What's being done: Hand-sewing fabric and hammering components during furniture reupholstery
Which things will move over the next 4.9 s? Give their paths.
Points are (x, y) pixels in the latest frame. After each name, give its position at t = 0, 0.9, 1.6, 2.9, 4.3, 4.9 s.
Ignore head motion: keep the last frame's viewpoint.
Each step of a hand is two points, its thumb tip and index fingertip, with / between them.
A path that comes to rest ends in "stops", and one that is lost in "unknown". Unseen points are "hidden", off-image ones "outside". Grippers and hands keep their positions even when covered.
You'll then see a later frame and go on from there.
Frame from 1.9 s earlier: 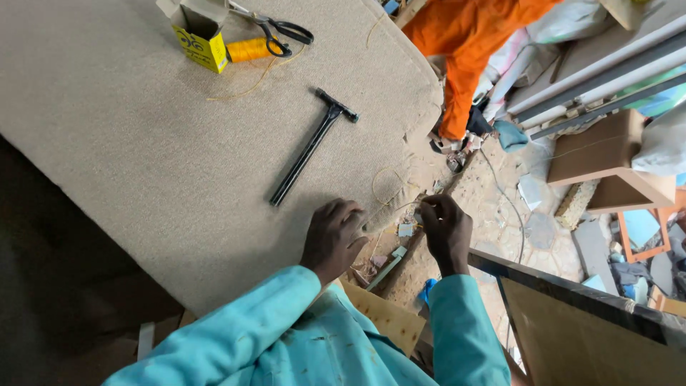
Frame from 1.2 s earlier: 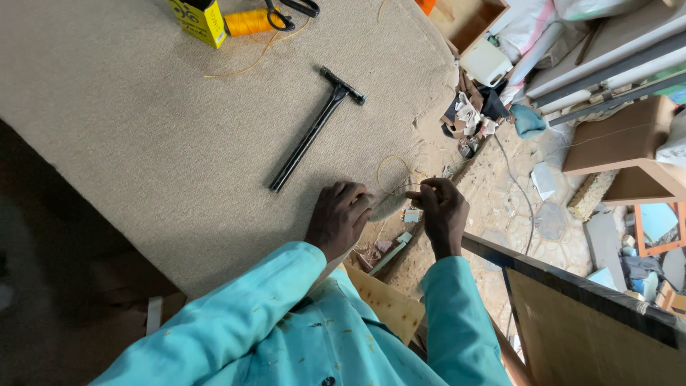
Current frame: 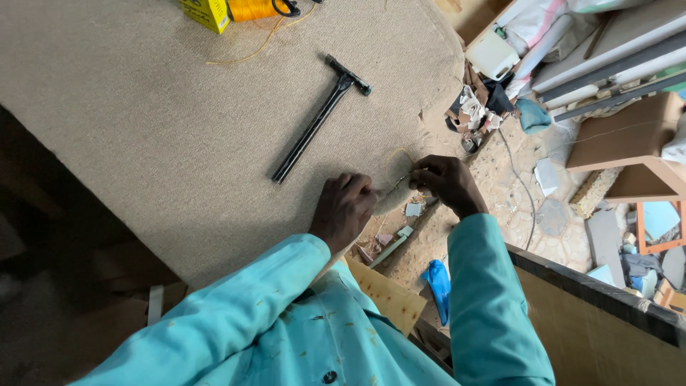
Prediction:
curved sewing needle: (406, 178) (399, 184) (416, 211) hidden hidden (402, 184)
yellow sewing thread: (397, 163) (397, 163) (398, 181) (373, 246) (364, 197) (370, 221)
left hand: (373, 204)/(369, 208) (381, 204)/(382, 195) (418, 239)/(415, 221) (367, 254)/(328, 254) (349, 182)/(332, 194) (362, 252)/(347, 251)
right hand: (411, 176)/(409, 172) (402, 177)/(405, 177) (426, 213)/(415, 217) (562, 238)/(561, 238) outside (412, 181)/(414, 182)

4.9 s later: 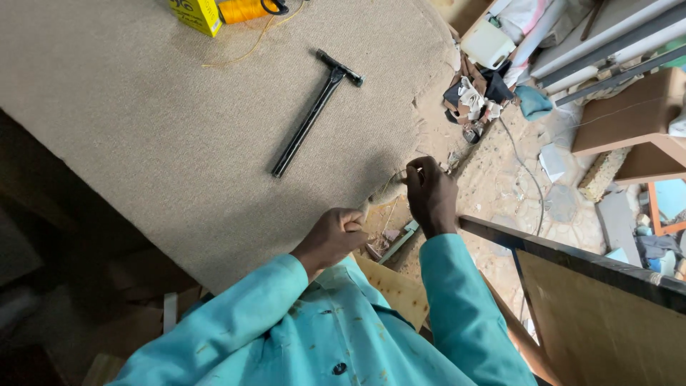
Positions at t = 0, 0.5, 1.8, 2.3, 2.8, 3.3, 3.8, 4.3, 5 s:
curved sewing needle: (400, 172) (402, 169) (403, 175) (397, 175) (385, 181) (386, 211) (453, 294) (395, 186) (396, 179)
yellow sewing thread: (370, 209) (380, 214) (380, 209) (389, 194) (392, 193) (398, 192) (364, 224) (341, 225) (341, 227)
left hand: (363, 240)/(348, 238) (373, 243)/(360, 241) (384, 248)/(366, 244) (390, 232)/(391, 223) (375, 191)/(373, 190) (385, 233)/(386, 208) (349, 174)/(331, 180) (320, 248)/(292, 254) (319, 246)/(293, 248)
right hand: (409, 168)/(411, 169) (413, 165)/(413, 167) (404, 170)/(407, 169) (402, 177)/(402, 175) (387, 172)/(395, 166) (400, 216)/(388, 222) (461, 288)/(461, 288) (403, 189)/(402, 184) (408, 180)/(402, 176)

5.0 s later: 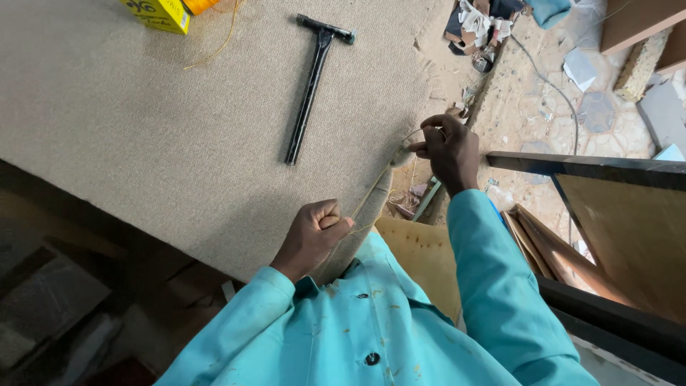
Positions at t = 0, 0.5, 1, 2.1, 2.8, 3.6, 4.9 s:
curved sewing needle: (413, 133) (410, 132) (402, 142) (365, 176) (492, 193) (414, 135) (404, 141)
yellow sewing thread: (367, 197) (377, 198) (388, 185) (394, 157) (373, 161) (388, 180) (381, 180)
left hand: (349, 222)/(324, 231) (357, 224)/(342, 232) (413, 249)/(402, 241) (375, 181)/(369, 184) (341, 137)/(322, 157) (380, 226)/(368, 225) (391, 233)/(387, 238)
right hand: (426, 130)/(419, 128) (411, 129)/(414, 126) (402, 139)/(404, 131) (373, 187)/(372, 185) (498, 195)/(495, 196) (420, 134)/(419, 132) (410, 141)/(412, 140)

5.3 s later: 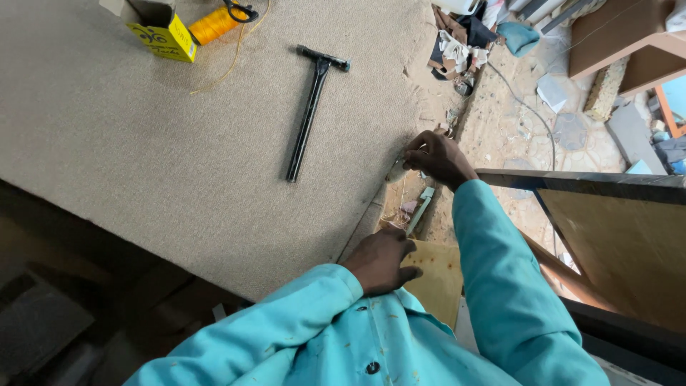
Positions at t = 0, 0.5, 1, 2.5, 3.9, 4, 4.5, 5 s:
curved sewing needle: (399, 160) (393, 166) (394, 165) (449, 181) (401, 162) stops
yellow sewing thread: (391, 204) (402, 193) hidden (366, 224) (366, 226) (366, 227) (369, 209) (370, 210)
left hand: (417, 265)/(410, 251) (375, 181)/(380, 172) (384, 192)/(381, 181) (347, 226)/(326, 233) (346, 250)/(332, 253) (348, 252)/(334, 254) (366, 254)/(349, 256) (368, 255)/(351, 255)
right hand: (402, 158)/(406, 157) (399, 169)/(401, 165) (394, 159)/(400, 163) (456, 183)/(453, 178) (411, 159)/(406, 156) (411, 158)/(407, 156) (404, 158)/(400, 158) (404, 158)/(399, 157)

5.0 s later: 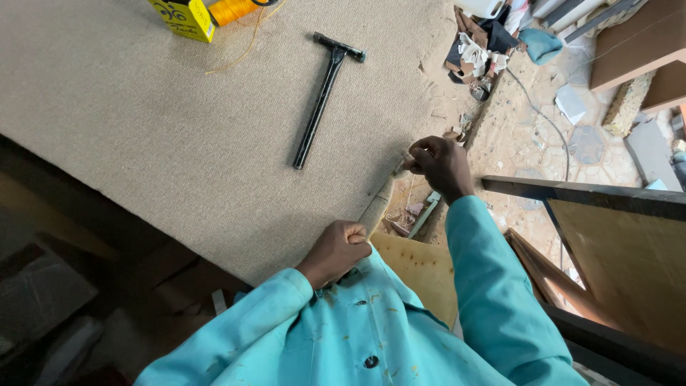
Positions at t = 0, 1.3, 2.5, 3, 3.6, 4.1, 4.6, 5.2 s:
curved sewing needle: (404, 160) (395, 165) (383, 181) (399, 194) (457, 220) (453, 268) (409, 209) (379, 198)
yellow sewing thread: (373, 204) (393, 194) hidden (397, 175) (395, 188) (376, 185) (362, 218) (376, 202)
left hand: (368, 248)/(350, 246) (381, 180)/(381, 175) (376, 186)/(376, 187) (420, 214)/(401, 205) (416, 261)/(387, 244) (383, 155)/(356, 169) (371, 208)/(355, 210) (374, 218)/(364, 223)
right hand: (412, 154)/(407, 153) (396, 169)/(397, 166) (390, 185)/(385, 172) (409, 207)/(399, 211) (465, 228)/(453, 230) (458, 270)/(453, 268) (413, 214)/(406, 205) (384, 202)/(383, 202)

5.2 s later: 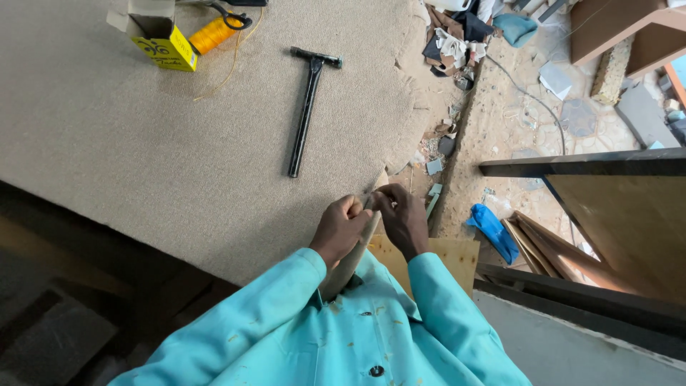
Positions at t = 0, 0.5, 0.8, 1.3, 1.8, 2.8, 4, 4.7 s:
curved sewing needle: (374, 193) (392, 158) (392, 153) (390, 158) stops
yellow sewing thread: (372, 197) (369, 195) (366, 197) (383, 202) (386, 204) stops
left hand: (372, 213)/(363, 219) (379, 209)/(377, 199) (372, 209)/(371, 198) (380, 221)/(380, 205) stops
right hand: (380, 196)/(379, 196) (399, 156)/(398, 154) (400, 150)/(397, 148) (397, 149)/(396, 148) (397, 150)/(395, 150) (398, 151)/(397, 151) stops

